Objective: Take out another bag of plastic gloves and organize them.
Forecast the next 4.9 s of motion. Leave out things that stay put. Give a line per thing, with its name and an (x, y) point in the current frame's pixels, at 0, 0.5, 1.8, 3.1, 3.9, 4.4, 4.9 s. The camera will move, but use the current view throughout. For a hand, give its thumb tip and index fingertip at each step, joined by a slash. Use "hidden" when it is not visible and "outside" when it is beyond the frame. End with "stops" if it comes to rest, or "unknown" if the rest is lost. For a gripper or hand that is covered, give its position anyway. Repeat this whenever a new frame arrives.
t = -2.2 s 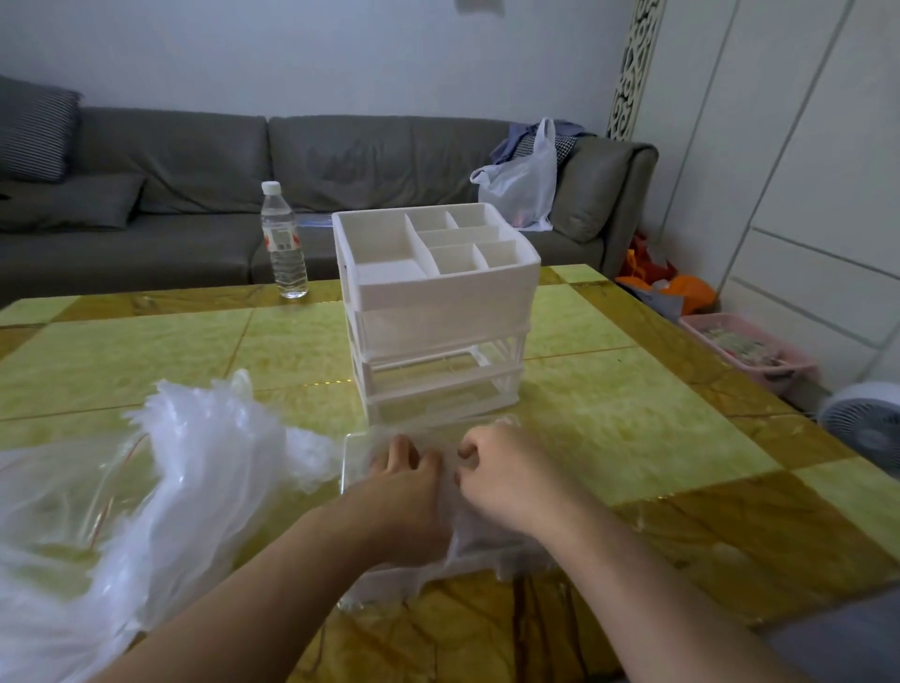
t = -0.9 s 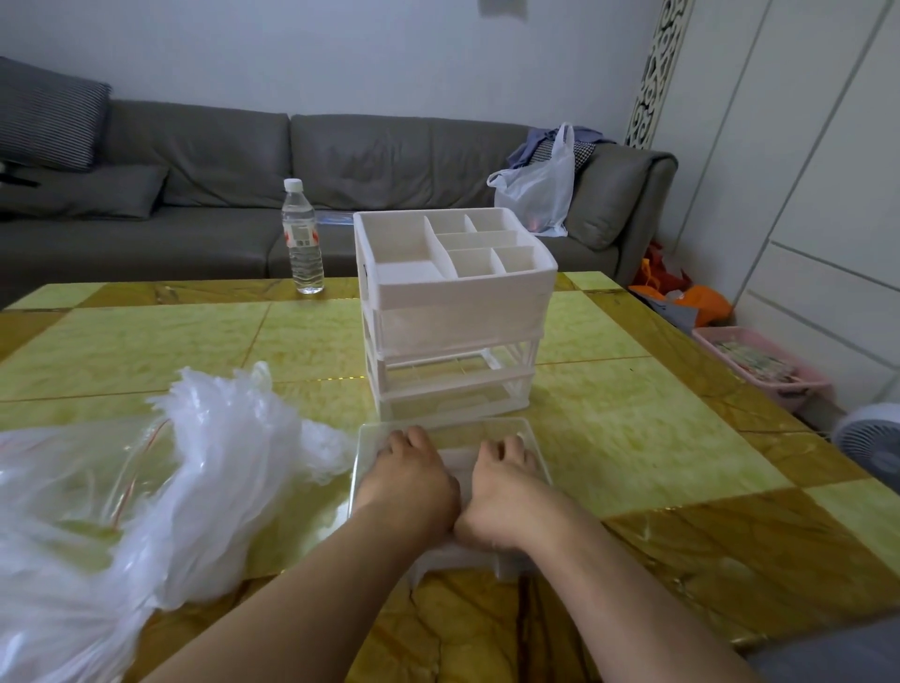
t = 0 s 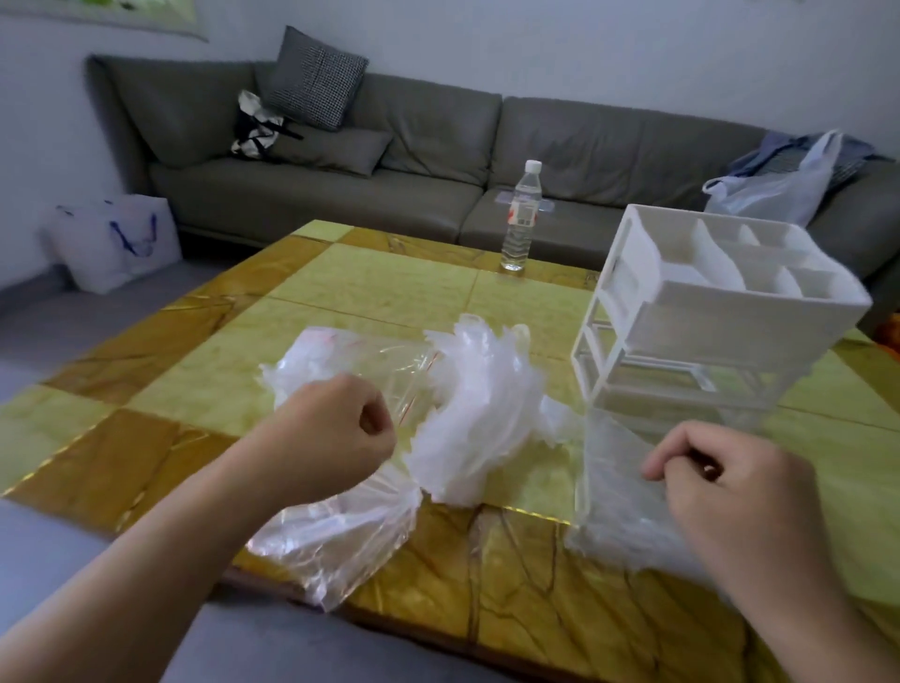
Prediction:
clear plastic glove: (345, 521) (324, 499) (504, 491) (543, 498) (519, 550) (518, 526) (523, 424)
left hand: (395, 434)/(388, 443) (364, 400)/(356, 421) (467, 396)/(487, 427) (524, 432)/(509, 441) (550, 453)/(536, 473) (519, 414)/(494, 441) (533, 417)/(534, 413)
right hand: (684, 482)/(656, 492) (577, 520)/(553, 531) (595, 448)/(632, 459) (698, 431)/(689, 365) (580, 467)/(561, 460) (596, 460)/(600, 481) (648, 398)/(668, 409)

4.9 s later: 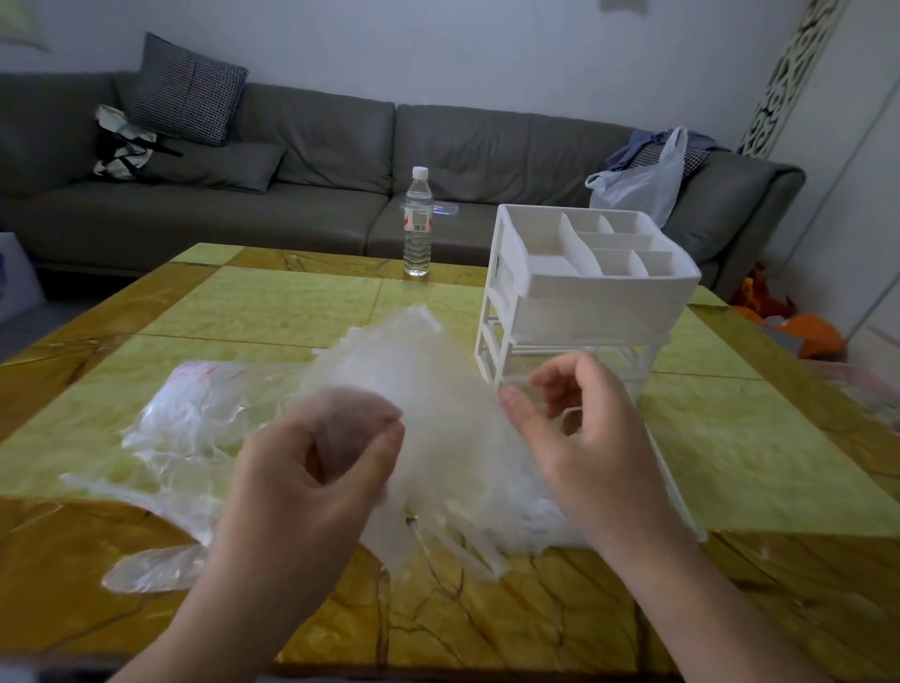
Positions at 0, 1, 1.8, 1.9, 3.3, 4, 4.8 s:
clear plastic glove: (422, 430) (545, 454) (583, 483) (586, 485) (563, 476) (547, 474) (547, 474)
clear plastic glove: (176, 521) (176, 521) (176, 521) (176, 521) (176, 521) (176, 521) (234, 445)
left hand: (398, 426)/(398, 422) (537, 573)/(553, 538) (585, 518)/(547, 426) (587, 516)/(548, 423) (571, 486)/(565, 460) (545, 435)/(557, 412) (199, 457)/(208, 482)
right hand: (511, 389)/(533, 395) (607, 432)/(599, 430) (658, 453)/(652, 431) (649, 441)/(649, 403) (590, 496)/(585, 435) (608, 468)/(588, 453) (566, 439)/(537, 442)

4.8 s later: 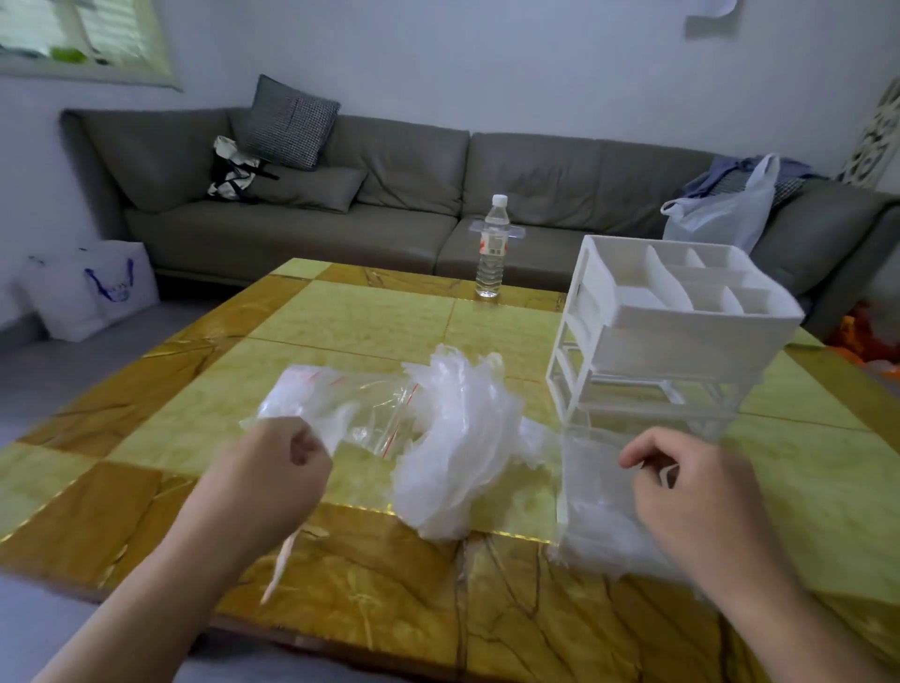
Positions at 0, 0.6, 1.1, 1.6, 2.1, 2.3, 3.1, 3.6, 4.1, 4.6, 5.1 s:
clear plastic glove: (316, 444) (502, 564) (566, 528) (594, 527) (628, 467) (623, 492) (685, 504) (672, 494) (675, 503) (678, 502) (673, 495)
left hand: (315, 452)/(322, 474) (503, 504)/(518, 488) (500, 484)/(498, 506) (548, 497)/(542, 473) (581, 492)/(601, 473) (640, 619)/(650, 550) (659, 526)/(629, 470) (690, 547)/(641, 457) (660, 505)/(608, 458) (654, 525)/(639, 482) (601, 449)/(606, 422)
right hand: (653, 473)/(625, 472) (519, 505)/(522, 493) (591, 444)/(606, 459) (617, 443)/(632, 458) (664, 414)/(604, 486) (606, 460)/(596, 468) (703, 464)/(704, 458) (682, 458)/(687, 439) (654, 538)/(652, 457) (651, 536)/(651, 478) (698, 500)/(674, 482)

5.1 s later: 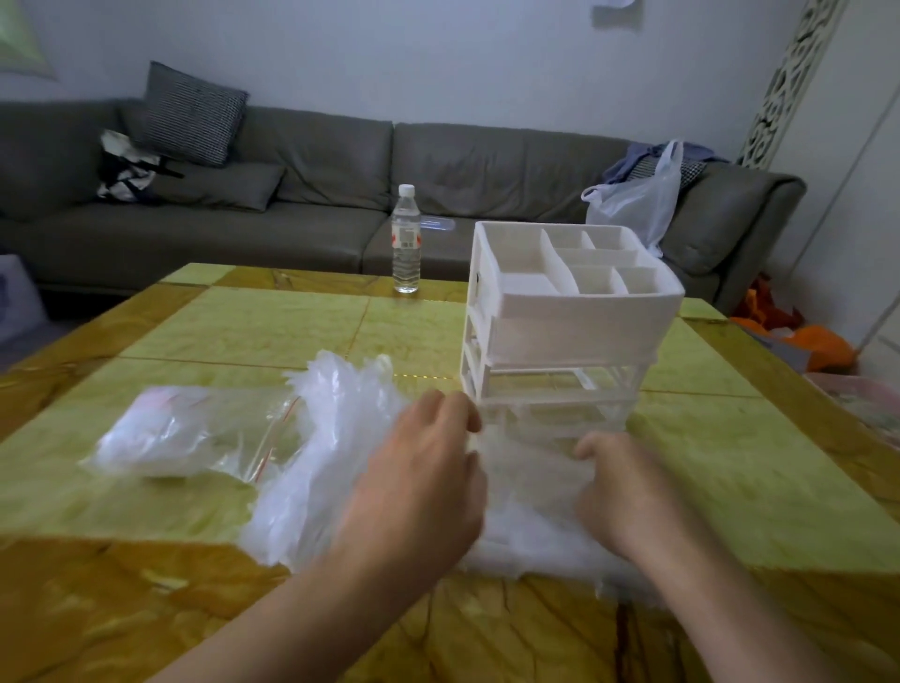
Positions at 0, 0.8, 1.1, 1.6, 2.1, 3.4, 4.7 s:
bunch of clear plastic gloves: (330, 451) (289, 431) (285, 447) (353, 437) (376, 440) (397, 426) (378, 445)
left hand: (478, 453)/(481, 423) (295, 438)/(271, 445) (278, 429)/(264, 439) (241, 418)/(213, 403) (375, 455)/(388, 447) (378, 432)/(395, 470) (337, 419)/(319, 504)
right hand: (593, 491)/(571, 474) (303, 461)/(360, 435) (331, 452)/(347, 474) (404, 425)/(420, 404) (433, 416)/(446, 388) (452, 420)/(451, 418) (436, 434)/(427, 464)

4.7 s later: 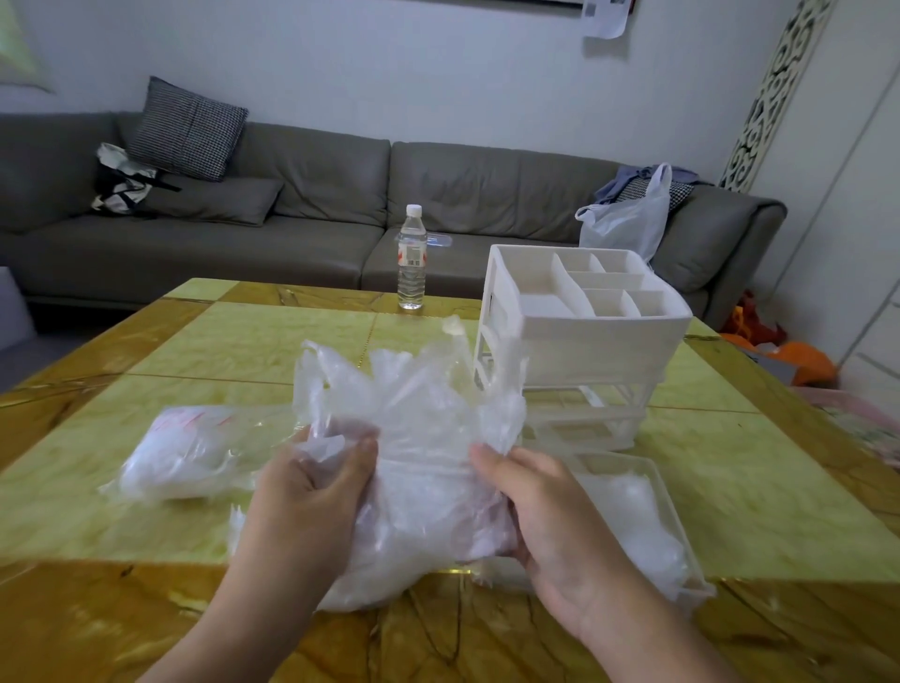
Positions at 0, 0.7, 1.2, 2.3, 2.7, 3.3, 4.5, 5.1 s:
bunch of clear plastic gloves: (419, 465) (464, 534) (478, 547) (429, 493) (439, 491) (450, 480) (449, 454) (462, 466)
left hand: (375, 439)/(363, 523) (438, 491)/(417, 539) (438, 523)/(441, 507) (381, 442)/(386, 441) (381, 446)/(415, 484) (437, 488)/(459, 511) (460, 513)/(467, 459) (435, 490)/(450, 478)
right hand: (469, 453)/(460, 482) (488, 483)/(487, 475) (503, 458)/(514, 485) (458, 494)/(458, 493) (477, 499)/(498, 488) (486, 478)/(496, 461) (496, 456)/(497, 461) (513, 454)/(511, 457)

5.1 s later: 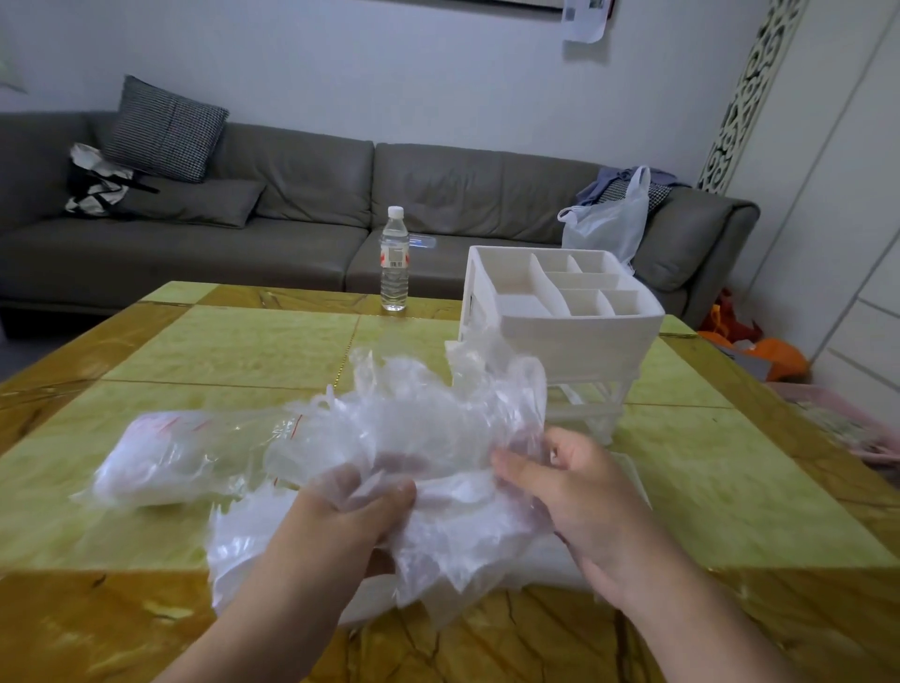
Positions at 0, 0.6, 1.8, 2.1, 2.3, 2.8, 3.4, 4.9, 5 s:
bunch of clear plastic gloves: (439, 465) (453, 448) (459, 468) (455, 462) (455, 466) (432, 467) (430, 490) (431, 471) (430, 473)
left hand: (411, 489)/(426, 477) (402, 447)/(447, 444) (435, 492)/(432, 463) (415, 488)/(416, 465) (420, 491)/(418, 465) (417, 481)/(408, 451) (422, 498)/(416, 463) (389, 444)/(439, 505) (400, 443)/(439, 504)
right hand: (489, 452)/(488, 456) (503, 474)/(520, 434) (522, 439)/(522, 445) (540, 418)/(531, 444) (536, 425)/(524, 452) (515, 464)/(519, 474) (576, 374)/(586, 371) (421, 588)/(384, 511) (414, 592)/(370, 513)

